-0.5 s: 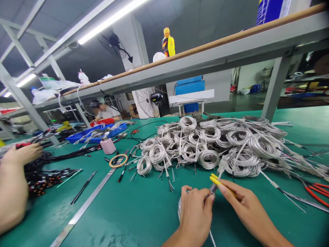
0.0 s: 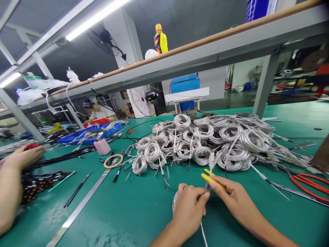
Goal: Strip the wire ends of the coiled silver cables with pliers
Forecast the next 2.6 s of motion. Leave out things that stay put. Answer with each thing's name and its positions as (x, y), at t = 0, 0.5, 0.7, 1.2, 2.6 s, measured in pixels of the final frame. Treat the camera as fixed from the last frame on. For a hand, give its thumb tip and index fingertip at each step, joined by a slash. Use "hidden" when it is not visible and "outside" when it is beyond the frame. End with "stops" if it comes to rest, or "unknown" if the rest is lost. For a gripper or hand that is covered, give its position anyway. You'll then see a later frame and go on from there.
yellow-handled pliers: (216, 182) (216, 182) (215, 190) (218, 181) (216, 180)
coiled silver cable: (180, 204) (181, 205) (181, 204) (184, 204) (191, 210)
left hand: (207, 191)/(206, 211) (206, 191)/(207, 214) (202, 190)/(207, 215) (205, 189)/(213, 213) (211, 189)/(214, 187)
right hand: (209, 185)/(203, 178) (211, 185)/(203, 176) (207, 192)/(202, 175) (210, 179)/(207, 179) (210, 184)/(204, 185)

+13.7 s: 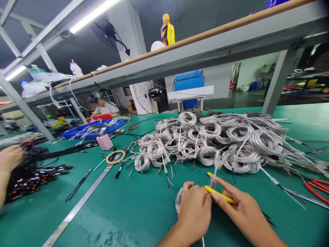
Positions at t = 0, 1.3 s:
yellow-handled pliers: (224, 193) (225, 183)
right hand: (215, 191)/(211, 178) (218, 182)/(212, 180)

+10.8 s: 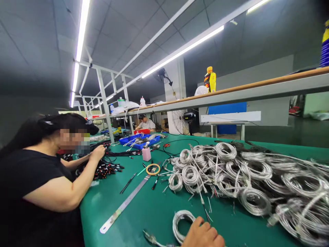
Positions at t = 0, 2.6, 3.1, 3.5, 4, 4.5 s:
coiled silver cable: (185, 226) (170, 230) outside outside outside outside
left hand: (221, 241)/(219, 246) (196, 243)/(196, 241) (232, 239)/(229, 226) (237, 240)/(223, 232) outside (230, 227)/(231, 221)

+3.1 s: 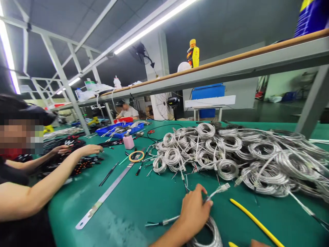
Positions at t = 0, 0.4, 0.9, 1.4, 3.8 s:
yellow-handled pliers: (254, 228) (249, 216) (244, 204) (237, 206) (232, 198)
coiled silver cable: (203, 235) (203, 239) (194, 235) (198, 236) hidden
left hand: (209, 203)/(207, 194) (212, 204)/(202, 200) (210, 222)/(212, 215) (207, 195)/(208, 189) unknown

